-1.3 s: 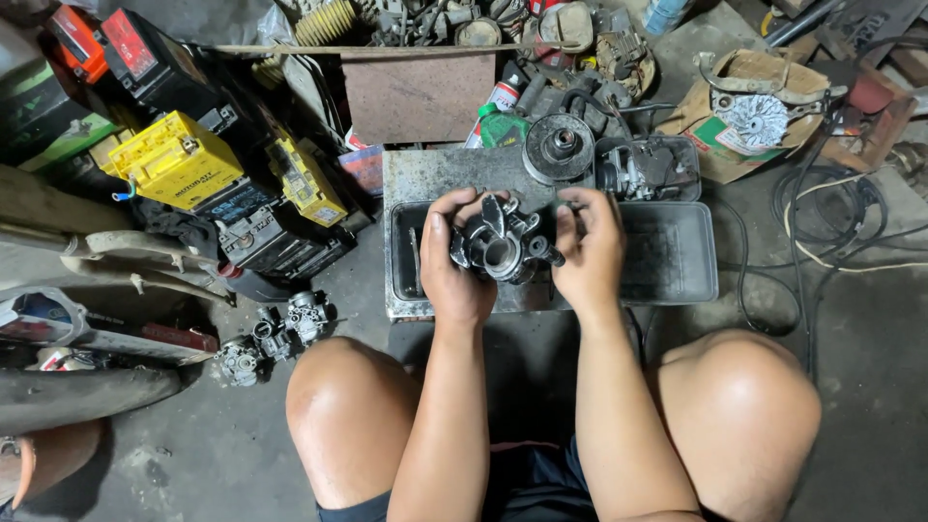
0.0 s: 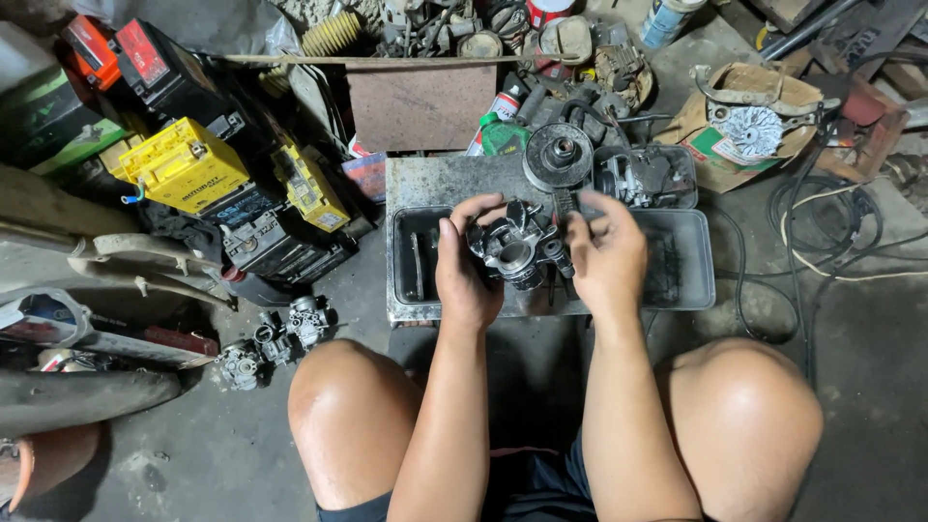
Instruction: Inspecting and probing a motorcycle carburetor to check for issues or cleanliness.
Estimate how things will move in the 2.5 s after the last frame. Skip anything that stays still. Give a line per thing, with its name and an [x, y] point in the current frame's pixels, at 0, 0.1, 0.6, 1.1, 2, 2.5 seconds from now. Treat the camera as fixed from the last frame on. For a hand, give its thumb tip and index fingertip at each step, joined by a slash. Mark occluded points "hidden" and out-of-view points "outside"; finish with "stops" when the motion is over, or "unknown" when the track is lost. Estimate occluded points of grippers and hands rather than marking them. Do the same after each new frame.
left hand: [442, 221]/[492, 199] [445, 218]/[494, 198] [449, 216]/[506, 199] [457, 216]/[509, 201] [438, 222]/[497, 205] [500, 238]/[526, 210]
right hand: [571, 220]/[579, 200] [582, 220]/[610, 183] [597, 218]/[563, 208] [525, 285]/[559, 220] [515, 300]/[538, 216] [523, 297]/[540, 222]

